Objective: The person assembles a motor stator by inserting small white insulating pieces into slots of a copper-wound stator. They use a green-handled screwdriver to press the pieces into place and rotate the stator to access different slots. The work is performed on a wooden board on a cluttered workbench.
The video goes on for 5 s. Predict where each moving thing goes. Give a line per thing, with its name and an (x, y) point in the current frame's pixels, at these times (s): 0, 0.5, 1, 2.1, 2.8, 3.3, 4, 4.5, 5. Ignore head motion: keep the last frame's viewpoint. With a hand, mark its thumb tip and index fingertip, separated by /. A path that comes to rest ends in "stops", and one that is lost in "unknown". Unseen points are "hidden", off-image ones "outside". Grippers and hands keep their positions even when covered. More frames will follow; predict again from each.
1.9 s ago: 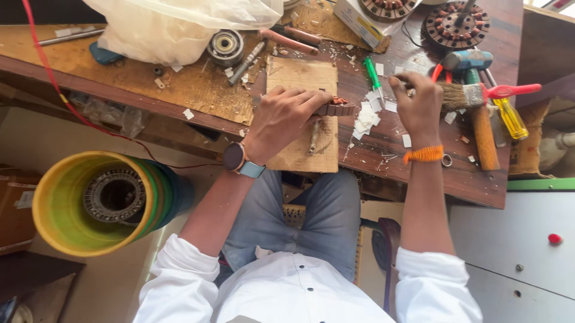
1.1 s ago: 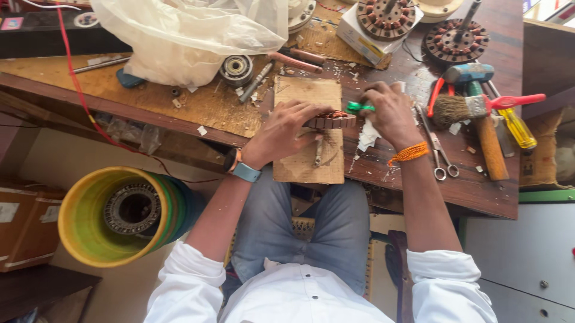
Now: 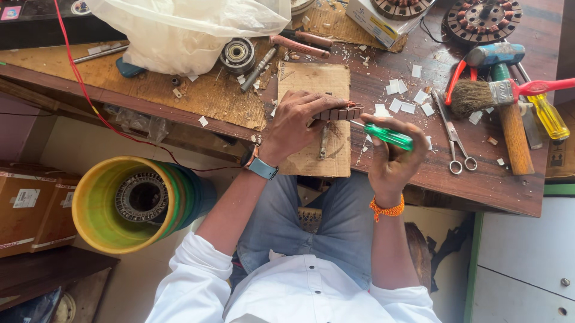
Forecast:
green-handled screwdriver: (381, 134) (369, 138) (382, 148) (436, 105) (413, 49) stops
small white insulating piece: hidden hidden hidden hidden hidden hidden (346, 182) (333, 169) (345, 165)
left hand: (325, 124)/(346, 99) (331, 125)/(350, 101) (333, 121)/(355, 100) (327, 126)/(340, 98) (326, 126)/(340, 95) (316, 114)/(311, 63) (344, 178)/(344, 171) (331, 169)/(333, 168) (340, 175)/(341, 163)
right hand: (374, 137)/(407, 120) (359, 136)/(370, 135) (379, 149)/(399, 149) (430, 90)/(453, 65) (376, 105)/(386, 85) (405, 106)/(402, 94) (349, 175)/(351, 173) (340, 171)/(341, 165) (348, 166)/(344, 160)

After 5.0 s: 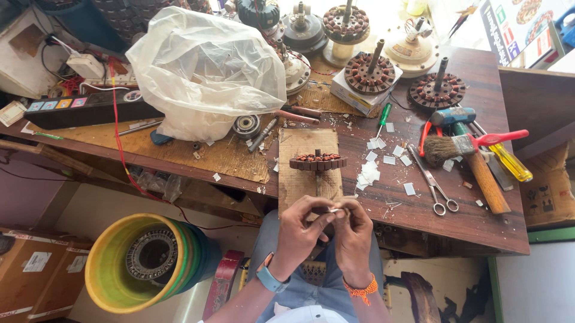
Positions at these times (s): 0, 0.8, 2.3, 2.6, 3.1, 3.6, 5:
small white insulating piece: (335, 211) (335, 211) (317, 221) (314, 239) (339, 209) (338, 173) (332, 173)
left hand: (331, 219)/(331, 208) (334, 213)/(333, 207) (315, 222)/(312, 214) (311, 246)/(313, 233) (323, 213)/(321, 191) (322, 174)/(332, 143) (320, 175)/(338, 145)
right hand: (337, 211)/(334, 207) (337, 212)/(341, 209) (320, 223)/(322, 214) (321, 237)/(321, 236) (340, 210)/(343, 205) (343, 172)/(346, 173) (337, 176)/(335, 173)

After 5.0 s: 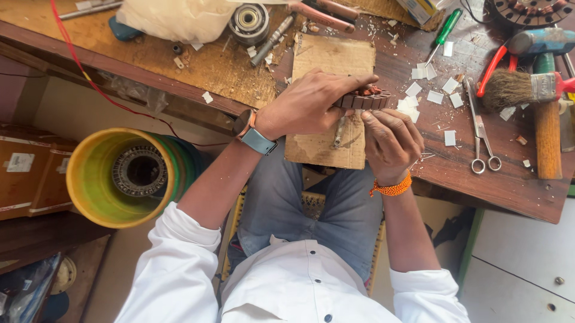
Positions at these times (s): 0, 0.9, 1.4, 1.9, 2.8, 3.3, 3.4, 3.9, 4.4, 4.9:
copper-wound stator with shaft: (357, 99) (367, 57) (367, 53) (364, 55) (348, 99) (348, 108) stops
small white insulating piece: (360, 111) (376, 65) hidden hidden hidden hidden hidden hidden hidden hidden
left hand: (343, 112)/(378, 72) (370, 73)/(399, 38) (370, 69)/(399, 33) (372, 71)/(403, 35) (352, 125)/(354, 74) (346, 123)/(345, 94) (348, 122)/(345, 95) (342, 123)/(340, 96) (339, 128)/(336, 98) (344, 139)/(344, 101)
right hand: (366, 115)/(366, 112) (387, 76)/(382, 67) (382, 72)/(378, 63) (389, 74)/(380, 62) (348, 118)/(365, 83) (347, 121)/(366, 93) (348, 118)/(364, 95) (350, 117)/(359, 100) (352, 126)/(357, 91) (363, 123)/(360, 85)

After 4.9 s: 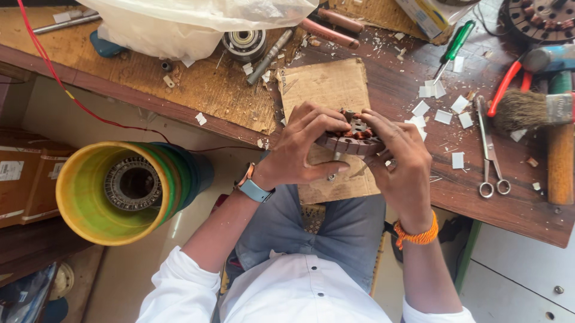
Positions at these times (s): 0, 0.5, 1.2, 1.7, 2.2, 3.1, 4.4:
copper-wound stator with shaft: (349, 139) (345, 137) (343, 137) (350, 136) (355, 132) stops
green-handled screwdriver: (455, 48) (455, 48) (455, 48) (455, 48) (455, 43) (459, 50) (399, 90)
left hand: (345, 168)/(345, 130) (348, 154)/(339, 129) (346, 154)/(336, 130) (330, 152)/(357, 125) (347, 150)/(365, 113) (346, 159)/(360, 128) (342, 159)/(359, 128)
right hand: (365, 151)/(364, 114) (362, 152)/(362, 120) (358, 154)/(363, 122) (363, 145)/(372, 118) (432, 46)/(473, 24) (453, 59)/(474, 34) (386, 97)/(414, 50)

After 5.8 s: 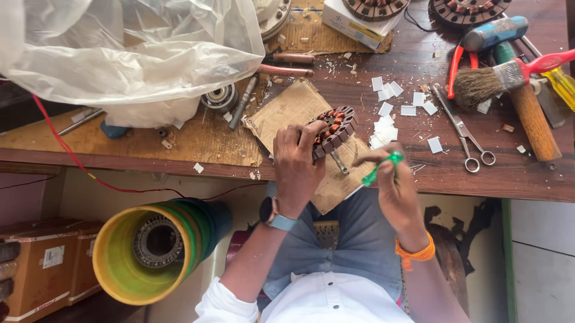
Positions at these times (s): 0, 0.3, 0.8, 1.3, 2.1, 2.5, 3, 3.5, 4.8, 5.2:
copper-wound stator with shaft: (331, 132) (312, 133) (306, 133) (325, 126) (335, 153) (328, 135) (330, 129) (334, 134) (336, 139) (337, 134)
green-handled screwdriver: (379, 171) (464, 177) (399, 191) (390, 194) (365, 188) (440, 181) (462, 149) (429, 153) (384, 128) (367, 123)
flat tan rectangular board: (313, 146) (319, 148) (313, 144) (329, 132) stops
left hand: (320, 153)/(322, 124) (291, 126)/(306, 93) (329, 136)/(289, 109) (329, 140)/(302, 117) (340, 172)/(343, 127) (321, 143)/(322, 110) (336, 133)/(323, 111) (335, 144)/(326, 125) (348, 149)/(340, 126) (345, 146)/(338, 123)
right hand: (393, 161)/(365, 165) (506, 180)/(460, 172) (406, 191)/(416, 159) (395, 195)/(385, 185) (369, 179)/(355, 168) (438, 193)/(465, 144) (469, 156)/(470, 154) (427, 159)/(440, 142) (372, 134)/(402, 96) (364, 130)/(369, 91)

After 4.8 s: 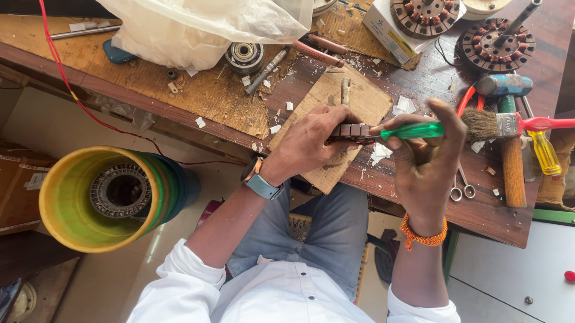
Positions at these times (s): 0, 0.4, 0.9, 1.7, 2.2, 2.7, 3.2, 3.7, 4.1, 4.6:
copper-wound stator with shaft: (348, 134) (349, 130) (350, 132) (342, 135) (339, 131) (348, 129) (346, 126) (339, 118) stops
green-handled screwdriver: (402, 133) (389, 124) (394, 162) (408, 146) (374, 149) (388, 159) (401, 155) (369, 157) (366, 155) (364, 159)
left hand: (356, 146)/(355, 122) (353, 143)/(354, 119) (348, 143)/(351, 118) (338, 149)/(345, 123) (339, 145)/(345, 119) (347, 144)/(364, 110) (344, 138)/(355, 104) (337, 125)/(340, 97) (339, 127)/(344, 97) (341, 130)/(345, 98)
right hand: (389, 136)/(430, 108) (383, 130)/(404, 93) (385, 160)/(424, 157) (398, 148)/(435, 133) (364, 142)/(376, 136) (365, 148)/(382, 145) (374, 142)/(393, 137) (353, 138)/(372, 144) stops

